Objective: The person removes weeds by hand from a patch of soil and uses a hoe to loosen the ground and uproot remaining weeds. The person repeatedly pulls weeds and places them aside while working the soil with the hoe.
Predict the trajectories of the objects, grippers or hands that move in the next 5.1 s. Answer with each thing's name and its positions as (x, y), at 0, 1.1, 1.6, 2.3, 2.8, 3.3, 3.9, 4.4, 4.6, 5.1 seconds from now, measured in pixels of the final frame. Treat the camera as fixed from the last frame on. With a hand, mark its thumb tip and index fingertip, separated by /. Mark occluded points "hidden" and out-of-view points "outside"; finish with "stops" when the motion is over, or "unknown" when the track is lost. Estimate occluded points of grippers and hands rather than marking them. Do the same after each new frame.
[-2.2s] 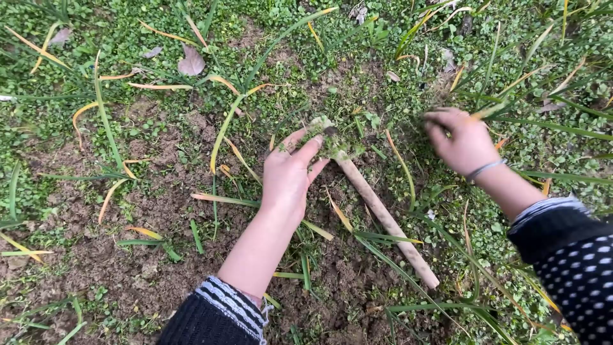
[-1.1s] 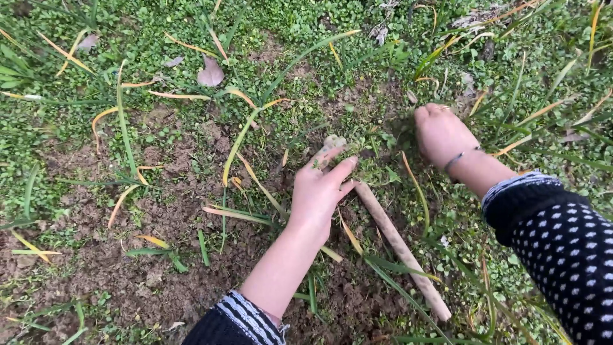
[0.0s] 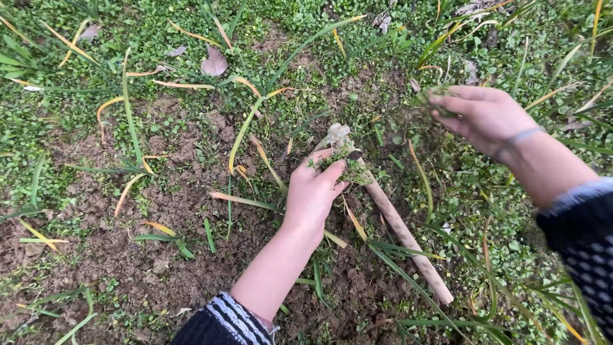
bunch of leafy green weeds: (347, 166) (391, 196) (381, 218) (439, 240) (545, 297) outside outside outside outside hidden
small tuft of green weeds: (431, 102) (439, 210) (510, 219) (538, 257) (568, 327) hidden hidden hidden hidden hidden
left hand: (342, 162)/(333, 152) (400, 199)/(384, 180) (384, 219)/(371, 200) (432, 239)/(426, 213) (524, 283)/(537, 259) outside outside outside outside outside
right hand: (444, 104)/(436, 94) (445, 229)/(438, 204) (518, 215)/(510, 209) (540, 243)/(525, 235) (585, 323)/(550, 289) outside outside outside outside (559, 311)/(551, 289)

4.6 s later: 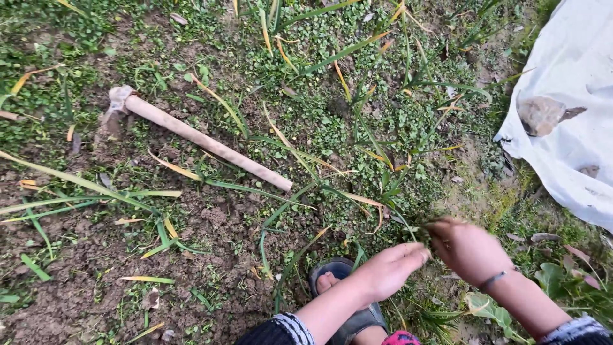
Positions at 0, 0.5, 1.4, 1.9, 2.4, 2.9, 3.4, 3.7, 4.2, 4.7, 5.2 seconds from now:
clump of weeds with soil: hidden hidden (332, 126) (329, 134) (279, 140) (288, 130) (215, 52) (185, 62) (167, 18) (84, 81) (108, 64)
left hand: (428, 252)/(423, 244) (320, 176)/(339, 168) (226, 172)/(243, 162) (225, 184)/(242, 174) (221, 169)/(238, 161) (198, 167)/(214, 158) (103, 132)/(111, 124) (103, 147)/(119, 142) (110, 141)/(128, 132) outside (6, 131)/(16, 118)
right hand: (428, 236)/(420, 227) (361, 147)/(355, 136) (335, 130)/(329, 122) (331, 146)/(328, 138) (293, 151)/(276, 128) (296, 134)/(291, 128) (219, 59)/(211, 48) (184, 78)/(186, 58) (164, 5)/(165, 13) (87, 102)/(90, 59) (106, 74)/(101, 62)

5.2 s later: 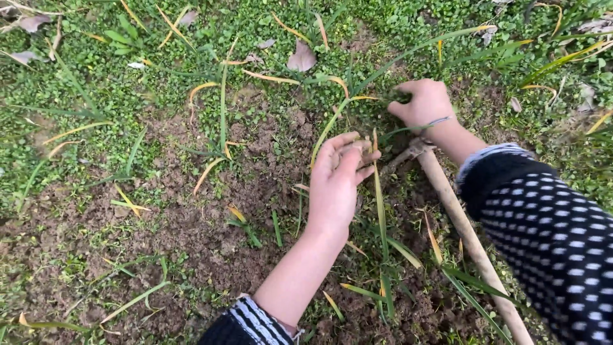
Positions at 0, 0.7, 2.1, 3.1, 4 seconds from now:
clump of weeds with soil: (397, 100) (374, 98) (406, 88) (391, 108) (519, 180)
left hand: (357, 150)/(360, 137) (332, 141)/(339, 135) (341, 142)/(349, 136) (352, 152)/(359, 147) (389, 164)/(399, 150)
right hand: (390, 106)/(392, 94) (366, 107)/(386, 76) (407, 106)/(405, 93) (396, 130)/(398, 107) (528, 177)/(507, 173)

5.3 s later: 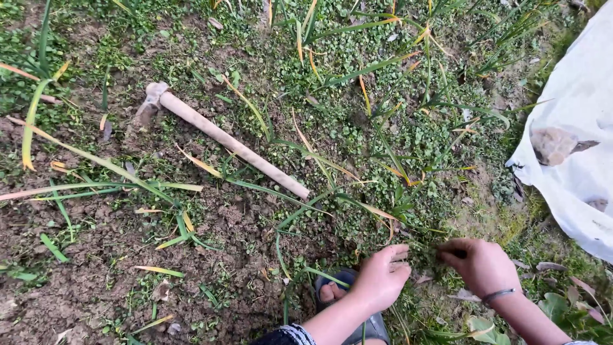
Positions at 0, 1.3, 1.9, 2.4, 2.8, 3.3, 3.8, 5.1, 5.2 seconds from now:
handful of weeds with roots: hidden hidden (339, 231) (352, 220) (335, 210) (359, 206) (348, 209) (337, 216) (326, 224)
left hand: (408, 267)/(407, 246) (309, 243)/(315, 222) (304, 250)/(308, 232) (311, 251)/(316, 234) (309, 260)/(315, 241) (306, 255)/(307, 236) (307, 256)/(305, 236) (315, 238)/(323, 234) (311, 240)/(319, 235)
right hand: (439, 255)/(438, 250) (364, 275)/(336, 274) (346, 230)/(341, 224) (365, 222)/(355, 210) (342, 224)/(330, 213) (366, 217)/(354, 203) (350, 216)/(350, 205) (346, 220)/(334, 216) (345, 234)/(338, 233)

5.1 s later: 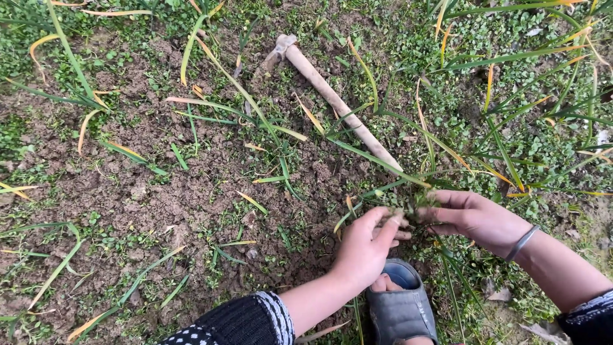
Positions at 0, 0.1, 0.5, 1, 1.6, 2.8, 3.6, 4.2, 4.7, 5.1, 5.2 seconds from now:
handful of weeds with roots: (418, 208) (409, 211) (423, 228) (610, 276) (554, 285) hidden hidden hidden hidden hidden hidden
handful of small green weeds: hidden hidden hidden hidden hidden hidden (368, 35) (386, 27) (382, 60) (379, 79) (386, 80)
left hand: (400, 220)/(406, 219) (394, 221)/(401, 219) (410, 238)/(412, 235) (449, 286)/(446, 291) (460, 261)/(462, 252) (327, 149)/(333, 143) (340, 162)/(346, 158) (328, 144)/(337, 138) (326, 152)/(335, 145) (339, 148)/(346, 143) (340, 152)/(349, 146)
right hand: (427, 215)/(414, 208) (424, 227)/(416, 225) (424, 247)/(409, 231) outside/(612, 287) (544, 293)/(556, 282) (355, 117)/(362, 110) (370, 34)/(360, 38) (377, 33)/(381, 32) (391, 87)/(366, 59) (380, 89)/(382, 82) (381, 86)/(375, 81)

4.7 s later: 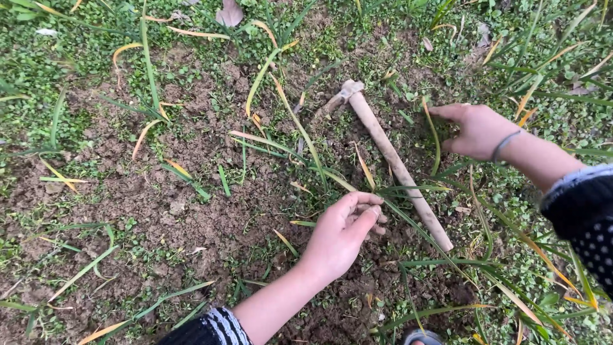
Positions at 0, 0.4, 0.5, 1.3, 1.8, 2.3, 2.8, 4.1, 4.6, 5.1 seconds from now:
handful of small green weeds: (442, 118) (434, 135) (442, 138) (498, 160) (469, 113) (485, 121) (464, 108) (477, 133) (454, 69) (440, 63)
left hand: (375, 212)/(384, 205) (391, 213)/(398, 206) (390, 216)/(399, 210) (422, 207)/(428, 200) (416, 195)/(423, 188) (405, 173)/(413, 166) (393, 142)/(382, 126) (381, 134)/(379, 117) (387, 136)/(387, 121) (395, 130)/(394, 119)
right hand: (448, 148)/(425, 114) (433, 145)/(437, 138) (436, 143)/(429, 136) (495, 157)/(487, 169) (470, 126)/(474, 111) (485, 115)/(481, 114) (454, 120)/(465, 101) (476, 149)/(471, 137) (448, 71)/(455, 63) (441, 68)/(440, 66)

